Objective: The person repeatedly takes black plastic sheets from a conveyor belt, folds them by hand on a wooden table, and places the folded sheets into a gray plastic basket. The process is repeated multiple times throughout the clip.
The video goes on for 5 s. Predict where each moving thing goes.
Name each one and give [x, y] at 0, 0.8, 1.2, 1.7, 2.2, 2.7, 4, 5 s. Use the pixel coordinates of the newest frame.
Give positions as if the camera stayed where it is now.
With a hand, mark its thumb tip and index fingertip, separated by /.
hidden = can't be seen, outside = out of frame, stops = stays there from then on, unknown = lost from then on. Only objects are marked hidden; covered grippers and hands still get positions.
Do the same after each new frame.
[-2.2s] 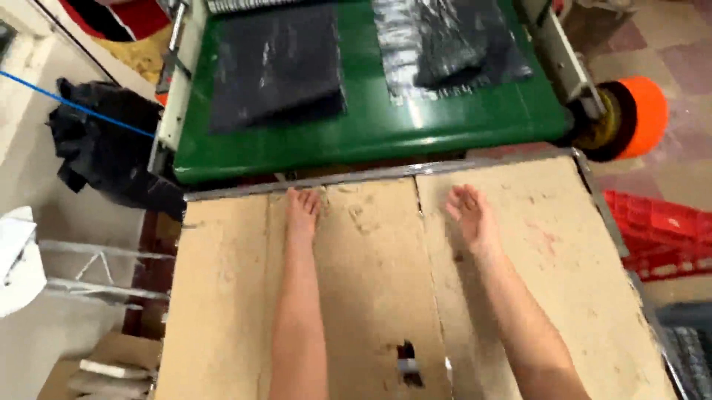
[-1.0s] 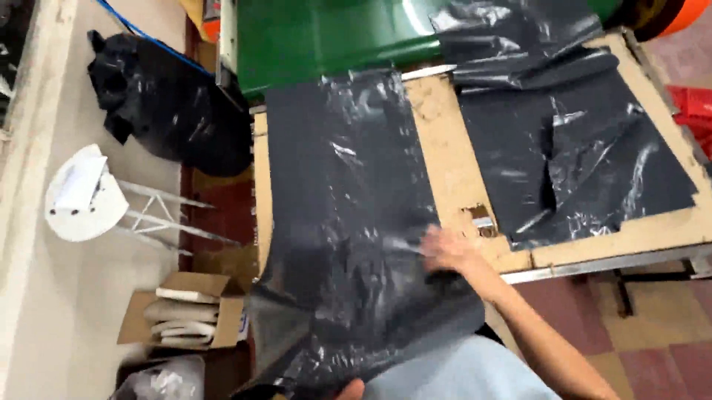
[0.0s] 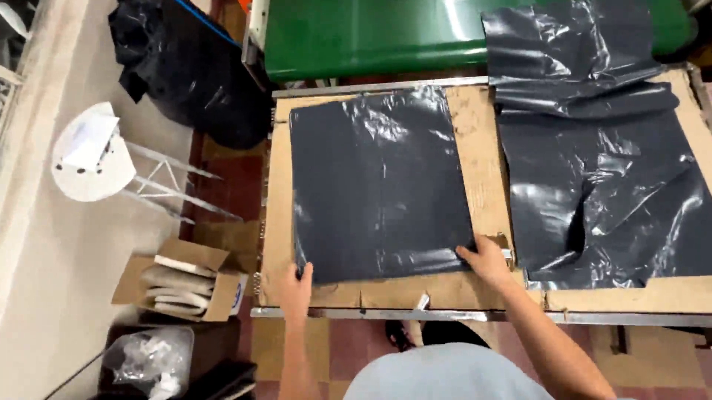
black plastic sheet: [380, 186] [383, 192] [374, 228] [374, 246] [375, 251] [382, 270] [376, 257] [376, 257]
black plastic sheet: [595, 150] [595, 150] [595, 150] [595, 150] [595, 150] [595, 150] [569, 156] [602, 177]
left hand: [310, 265]/[304, 280] [385, 190]/[382, 182] [279, 190]/[320, 193] [346, 222]/[329, 205] [345, 298]/[325, 258] [360, 268]/[364, 279] [635, 214]/[615, 214] [542, 289]/[555, 270]
right hand: [455, 251]/[463, 245] [412, 137]/[411, 109] [438, 228]/[436, 222] [397, 252]/[398, 235] [417, 229]/[425, 199] [397, 314]/[392, 313] outside outside

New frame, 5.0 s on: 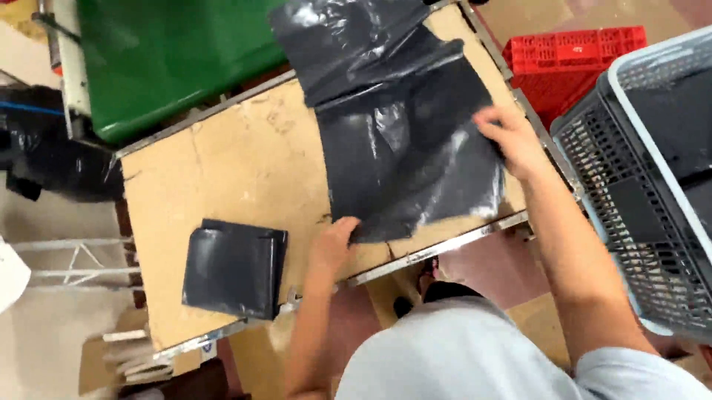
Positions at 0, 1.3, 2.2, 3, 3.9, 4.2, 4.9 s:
black plastic sheet: [395, 122] [396, 160] [410, 179] [410, 181] [428, 198] [439, 182] [462, 170]
left hand: [352, 241]/[359, 221] [318, 136]/[308, 141] [311, 130]/[357, 130] [391, 162]/[377, 136] [386, 161]/[401, 185] [386, 161]/[381, 164] [357, 203]/[345, 204]
right hand: [481, 128]/[476, 121] [437, 79]/[441, 68] [436, 105]/[435, 96] [376, 158]/[376, 135] [455, 227]/[447, 228] [472, 193]/[467, 197] [444, 176]/[451, 163]

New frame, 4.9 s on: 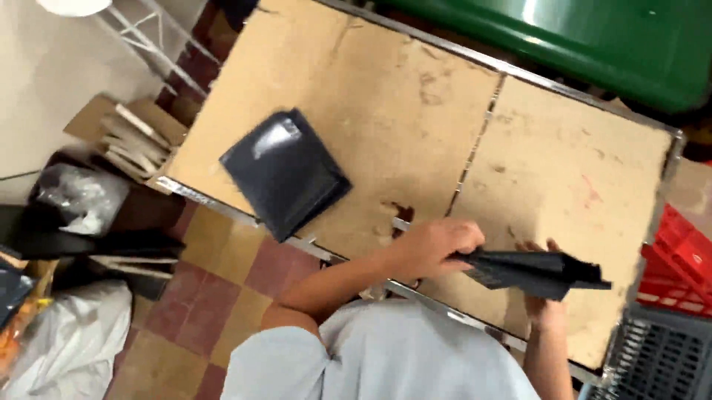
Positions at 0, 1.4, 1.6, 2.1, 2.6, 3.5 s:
black plastic sheet: [532, 272] [296, 168] [303, 171] [412, 283] outside outside
left hand: [473, 258]/[462, 249] [277, 128]/[267, 125] [290, 135]/[276, 126] [411, 285]/[397, 243] outside/[645, 399] [557, 342]/[552, 341]
right hand: [527, 275]/[539, 267] [324, 186]/[323, 195] [320, 191]/[330, 196] [427, 291]/[429, 276] outside outside

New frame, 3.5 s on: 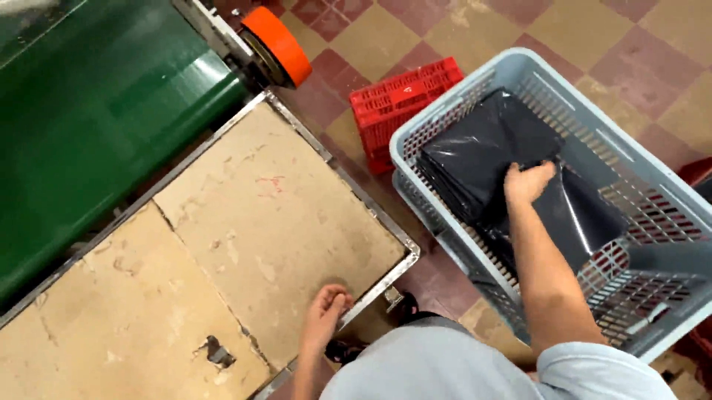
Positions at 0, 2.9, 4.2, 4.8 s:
black plastic sheet: hidden outside [105, 97] [217, 202]
right hand: [515, 163]/[540, 160] [232, 312]/[240, 295] [168, 160]/[183, 168] [263, 284]/[276, 282]

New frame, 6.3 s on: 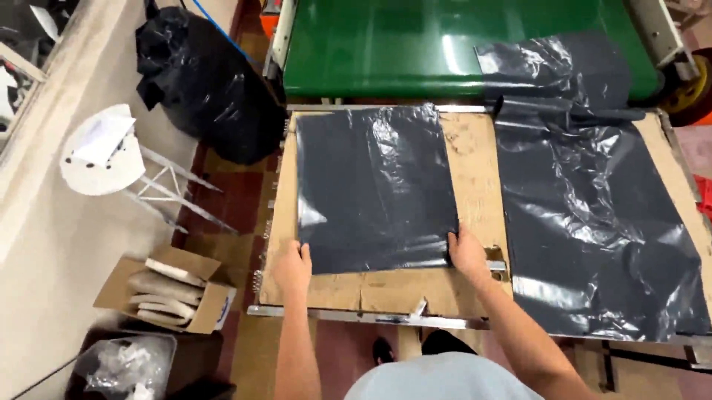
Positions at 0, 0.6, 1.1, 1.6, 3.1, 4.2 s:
black plastic sheet: [376, 189] [386, 191] [385, 198] [382, 237] [392, 259] [386, 260]
left hand: [305, 245]/[300, 251] [409, 212]/[398, 187] [334, 169]/[356, 175] [312, 217]/[298, 215] [460, 283]/[457, 251] [533, 300]/[559, 276]
right hand: [451, 235]/[457, 237] [431, 145]/[434, 120] [422, 151]/[422, 140] [451, 272]/[445, 259] [645, 274]/[655, 269] [678, 241]/[668, 231]

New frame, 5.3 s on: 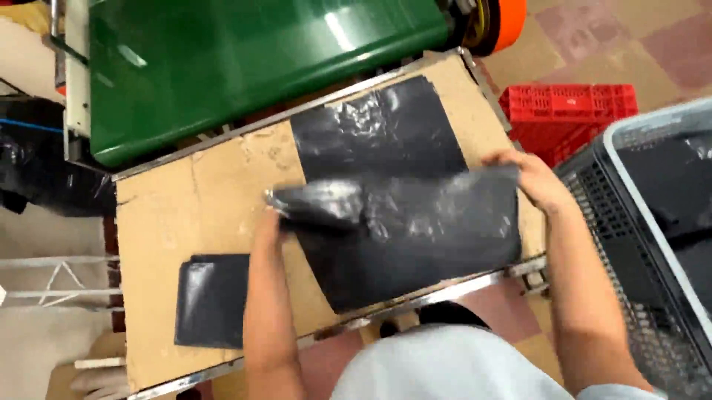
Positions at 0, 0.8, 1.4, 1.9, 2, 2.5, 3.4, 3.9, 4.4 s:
black plastic sheet: [400, 200] [391, 181] [399, 195] [393, 212] [396, 209] [400, 210] [418, 216] [428, 218] [250, 263]
left hand: [316, 205]/[316, 201] [315, 161]/[299, 163] [307, 157]/[347, 160] [319, 209]/[305, 201] [340, 203]/[322, 190] [371, 242]/[343, 214] [368, 217]/[361, 221] [383, 214]/[372, 209] [182, 298]/[169, 307]
right hand: [491, 172]/[486, 165] [414, 107]/[416, 74] [428, 153]/[430, 147] [454, 219]/[451, 203] [422, 218]/[422, 192] [422, 177]/[436, 147] [453, 237]/[448, 238] [446, 239]/[444, 237] [291, 270]/[290, 262]

